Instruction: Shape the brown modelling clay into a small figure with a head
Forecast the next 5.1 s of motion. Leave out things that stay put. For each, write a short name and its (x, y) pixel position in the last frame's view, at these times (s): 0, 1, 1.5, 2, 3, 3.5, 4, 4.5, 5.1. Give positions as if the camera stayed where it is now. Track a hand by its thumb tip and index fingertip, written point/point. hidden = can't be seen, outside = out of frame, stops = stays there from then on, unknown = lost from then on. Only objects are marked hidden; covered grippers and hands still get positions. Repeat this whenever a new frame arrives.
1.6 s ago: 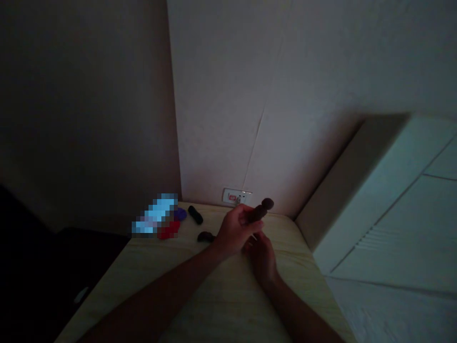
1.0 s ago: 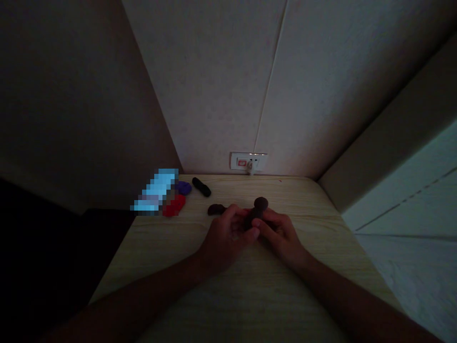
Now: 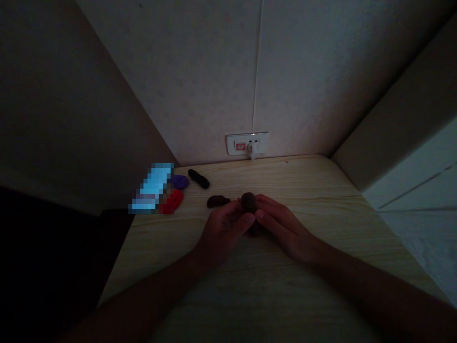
right hand: (256, 213)/(240, 219) (252, 213)/(245, 230) (253, 214)/(246, 230) (251, 215)/(245, 231) (252, 215)/(245, 228) (251, 217)/(245, 228) (251, 215)/(247, 227) (252, 213)/(248, 230) (253, 211)/(251, 231)

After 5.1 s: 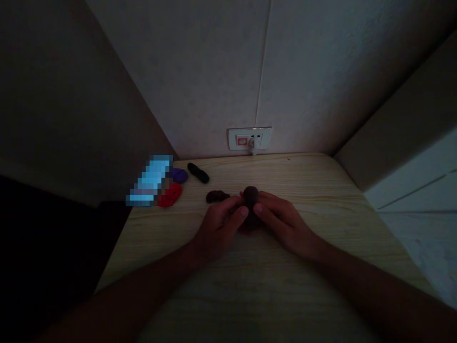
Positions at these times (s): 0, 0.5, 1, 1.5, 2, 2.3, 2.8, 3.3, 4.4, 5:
brown clay figure with round head: (251, 207) (252, 204) (251, 202) (251, 202) (250, 205) (250, 205) (249, 206) (250, 201) (255, 199) (252, 209)
left hand: (251, 206)/(253, 215) (256, 213)/(258, 214) (256, 211)/(256, 211) (261, 219)/(259, 206) (261, 227)/(258, 210) (262, 225)/(257, 208) (265, 231)/(258, 208) (261, 221)/(249, 202) (254, 208)/(261, 210) (254, 209)/(260, 212)
right hand: (254, 207)/(250, 227) (250, 211)/(249, 224) (253, 206)/(245, 220) (252, 207)/(250, 219) (251, 206)/(248, 216) (251, 206)/(248, 216) (251, 204)/(244, 214) (246, 216)/(248, 205) (259, 200)/(258, 221) (252, 209)/(256, 232)

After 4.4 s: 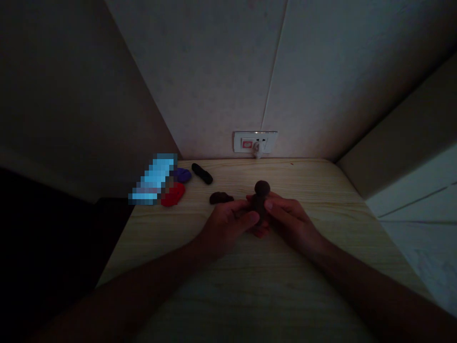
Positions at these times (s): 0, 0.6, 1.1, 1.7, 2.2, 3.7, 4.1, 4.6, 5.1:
brown clay figure with round head: (260, 202) (257, 212) (259, 217) (259, 218) (250, 200) (254, 201) (254, 204) (256, 205) (266, 184)
left hand: (260, 211)/(265, 214) (259, 212)/(264, 216) (261, 214)/(265, 221) (258, 212)/(266, 226) (255, 207)/(257, 200) (262, 213)/(264, 207) (259, 209)/(265, 208) (264, 214)/(269, 213) (238, 205)/(243, 201)
right hand: (264, 204)/(262, 224) (258, 212)/(260, 235) (265, 208)/(258, 192) (263, 207)/(255, 194) (247, 229)/(248, 199) (249, 229)/(264, 227) (249, 232)/(265, 227) (249, 230)/(265, 229) (264, 193)/(270, 187)

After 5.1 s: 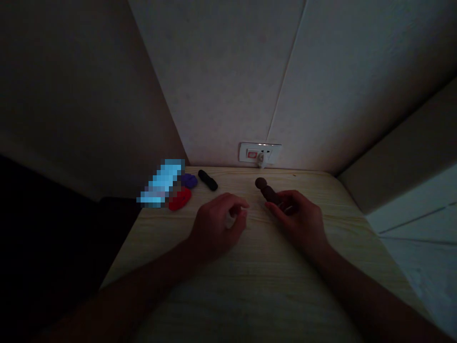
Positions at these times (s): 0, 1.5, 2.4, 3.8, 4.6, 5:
elongated lump of brown clay: hidden (245, 217) (245, 227) (242, 220) stops
left hand: (242, 213)/(247, 209) (255, 221)/(258, 214) (255, 235)/(255, 234) (256, 223)/(256, 220) stops
right hand: (267, 202)/(273, 197) (257, 226)/(253, 213) (257, 238)/(258, 240) (260, 233)/(256, 215) (259, 228)/(258, 225) (257, 225)/(259, 225)

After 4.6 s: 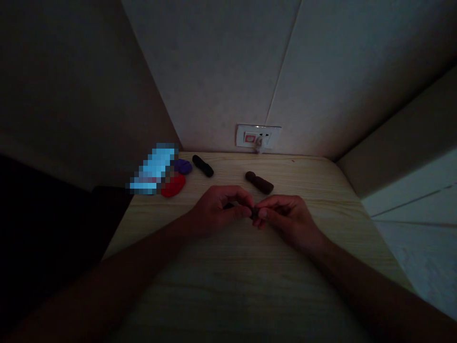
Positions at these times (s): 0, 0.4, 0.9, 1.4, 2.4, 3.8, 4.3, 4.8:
left hand: (252, 213)/(251, 210) (253, 211)/(252, 208) (253, 204)/(250, 201) (254, 211)/(253, 200) (254, 209)/(253, 202) (257, 219)/(251, 211) (257, 218)/(254, 207) (254, 210)/(255, 206)
right hand: (256, 213)/(255, 209) (254, 210)/(256, 210) (252, 217)/(254, 199) (255, 212)/(255, 203) (254, 214)/(253, 201) (258, 210)/(256, 216) (256, 213)/(256, 213) (253, 214)/(258, 207)

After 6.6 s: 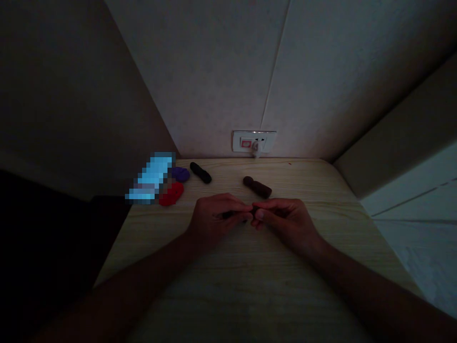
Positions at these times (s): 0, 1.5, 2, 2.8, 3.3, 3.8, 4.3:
small bit of brown clay: hidden hidden hidden (255, 210) (254, 203) (251, 207) (245, 215)
left hand: (252, 216)/(255, 211) (253, 214)/(256, 211) (251, 212)/(254, 206) (236, 194)/(241, 191) (236, 141)/(244, 144) (245, 206)/(243, 199) (246, 220)/(244, 215)
right hand: (254, 213)/(251, 208) (260, 211)/(256, 222) (254, 213)/(253, 201) (248, 220)/(256, 210) (246, 211)/(246, 199) (252, 209)/(251, 204) (249, 221)/(247, 217)

